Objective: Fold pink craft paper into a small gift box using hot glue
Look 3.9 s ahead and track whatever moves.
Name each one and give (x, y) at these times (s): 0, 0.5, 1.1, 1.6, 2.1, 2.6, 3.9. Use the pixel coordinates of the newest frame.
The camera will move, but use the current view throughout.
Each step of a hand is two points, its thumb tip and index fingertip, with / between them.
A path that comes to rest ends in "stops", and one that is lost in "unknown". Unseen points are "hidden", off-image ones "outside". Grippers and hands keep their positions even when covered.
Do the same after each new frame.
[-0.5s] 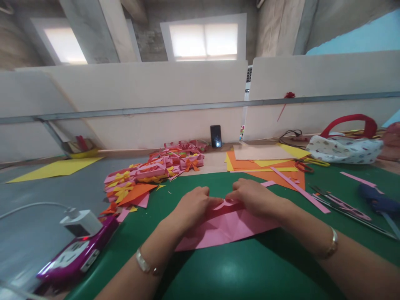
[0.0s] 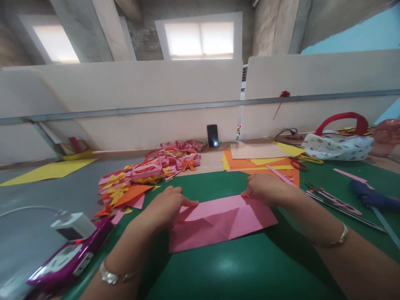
pink craft paper sheet: (220, 221) (220, 222) (222, 228) (219, 216) (214, 183) (215, 199) (226, 224)
left hand: (186, 213)/(199, 205) (182, 194)/(186, 189) (205, 190)/(200, 176) (197, 196)/(201, 204) unknown
right hand: (253, 197)/(251, 202) (251, 196)/(246, 201) (234, 193)/(233, 197) (243, 182)/(234, 180) (233, 165)/(238, 159) (229, 175)/(225, 172) (236, 194)/(235, 196)

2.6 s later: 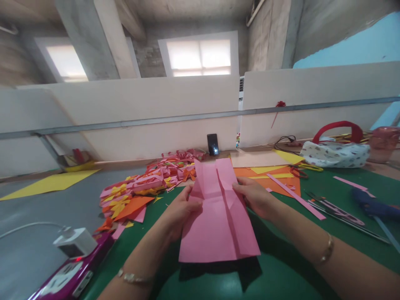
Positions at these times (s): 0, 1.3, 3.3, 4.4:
pink craft paper sheet: (217, 210) (229, 236) (231, 266) (236, 289)
left hand: (207, 206)/(205, 183) (210, 220)/(215, 212) (208, 244)/(217, 251) (216, 249)/(211, 262)
right hand: (230, 185)/(226, 182) (238, 204)/(237, 206) (239, 231)/(245, 239) (233, 247)/(235, 252)

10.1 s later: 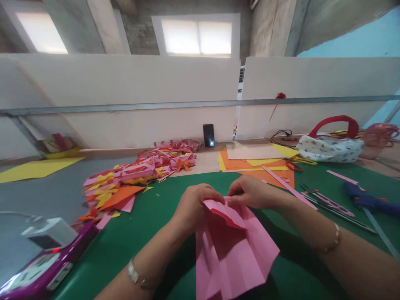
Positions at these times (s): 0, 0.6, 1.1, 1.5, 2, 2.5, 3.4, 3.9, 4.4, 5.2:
pink craft paper sheet: (231, 246) (229, 248) (231, 246) (231, 246) (231, 246) (232, 246) (234, 247) (236, 252) (232, 253) (229, 254)
left hand: (216, 208)/(225, 206) (211, 216)/(225, 207) (211, 210)/(224, 208) (212, 206)/(224, 209) (213, 209)/(225, 208) (216, 207)/(226, 209) (217, 209)/(226, 199) (205, 209)/(214, 195) (204, 205)/(210, 210) (212, 201)/(223, 204)
right hand: (228, 203)/(230, 206) (232, 204)/(231, 206) (241, 201)/(238, 207) (245, 200)/(238, 207) (244, 197)/(239, 207) (243, 196)/(241, 205) (230, 196)/(232, 201) (233, 196)/(230, 202) (227, 201)/(227, 206) (237, 206)/(221, 208)

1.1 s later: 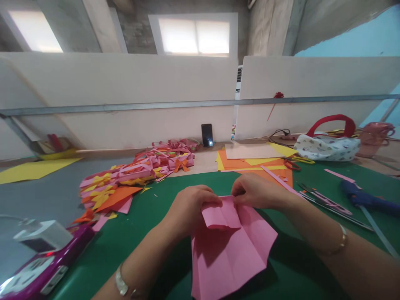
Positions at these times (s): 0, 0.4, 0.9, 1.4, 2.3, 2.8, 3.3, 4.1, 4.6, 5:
pink craft paper sheet: (230, 246) (230, 246) (230, 246) (231, 246) (232, 248) (235, 253) (230, 253) (228, 254) (227, 257) (230, 254)
left hand: (209, 211)/(223, 208) (211, 207)/(223, 209) (211, 209)/(224, 208) (214, 207)/(224, 209) (215, 209)/(225, 199) (204, 209)/(213, 195) (203, 205)/(209, 210) (211, 201)/(222, 204) (215, 206)/(210, 222) (203, 208)/(204, 212)
right hand: (239, 201)/(237, 207) (244, 200)/(237, 206) (242, 197)/(238, 207) (242, 195)/(239, 205) (229, 196)/(230, 201) (232, 196)/(229, 202) (226, 201)/(225, 206) (236, 206)/(219, 208) (231, 206)/(222, 208) (229, 203)/(234, 207)

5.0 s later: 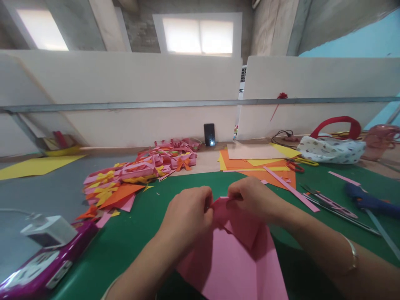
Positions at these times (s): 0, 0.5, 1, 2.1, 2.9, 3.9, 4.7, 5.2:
pink craft paper sheet: (234, 254) (241, 256) (236, 254) (241, 252) (246, 252) (249, 255) (262, 242) (248, 241)
left hand: (206, 207)/(207, 211) (215, 211)/(217, 216) (210, 204)/(214, 214) (216, 201)/(217, 211) (212, 197)/(209, 209) (214, 208)/(212, 220) (216, 175)/(218, 198) (223, 186)/(219, 197)
right hand: (232, 203)/(238, 207) (242, 212)/(243, 217) (234, 218)/(237, 217) (225, 196)/(237, 209) (225, 202)/(232, 212) (235, 203)/(238, 208) (237, 197)/(224, 206) (227, 194)/(222, 196)

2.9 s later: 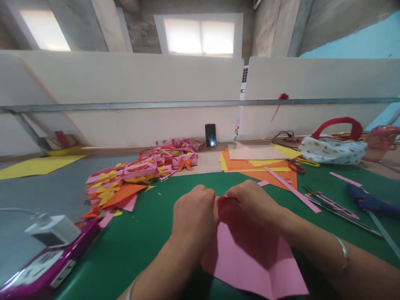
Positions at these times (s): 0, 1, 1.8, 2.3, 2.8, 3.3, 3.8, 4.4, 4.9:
pink craft paper sheet: (249, 253) (251, 256) (264, 242) (251, 242) (246, 246) (249, 249) (256, 247) (249, 250) (255, 252)
left hand: (214, 198)/(212, 210) (216, 209)/(215, 220) (219, 176)/(221, 199) (225, 187)/(222, 198) (217, 176)/(222, 199) (216, 183)/(225, 198) (218, 183)/(236, 201) (216, 184)/(242, 197) (217, 183)/(239, 196)
right hand: (227, 202)/(234, 212) (237, 204)/(240, 209) (240, 198)/(227, 206) (230, 195)/(225, 197) (230, 195)/(221, 200) (228, 202)/(216, 209) (229, 203)/(232, 214) (224, 204)/(215, 202) (227, 194)/(226, 204)

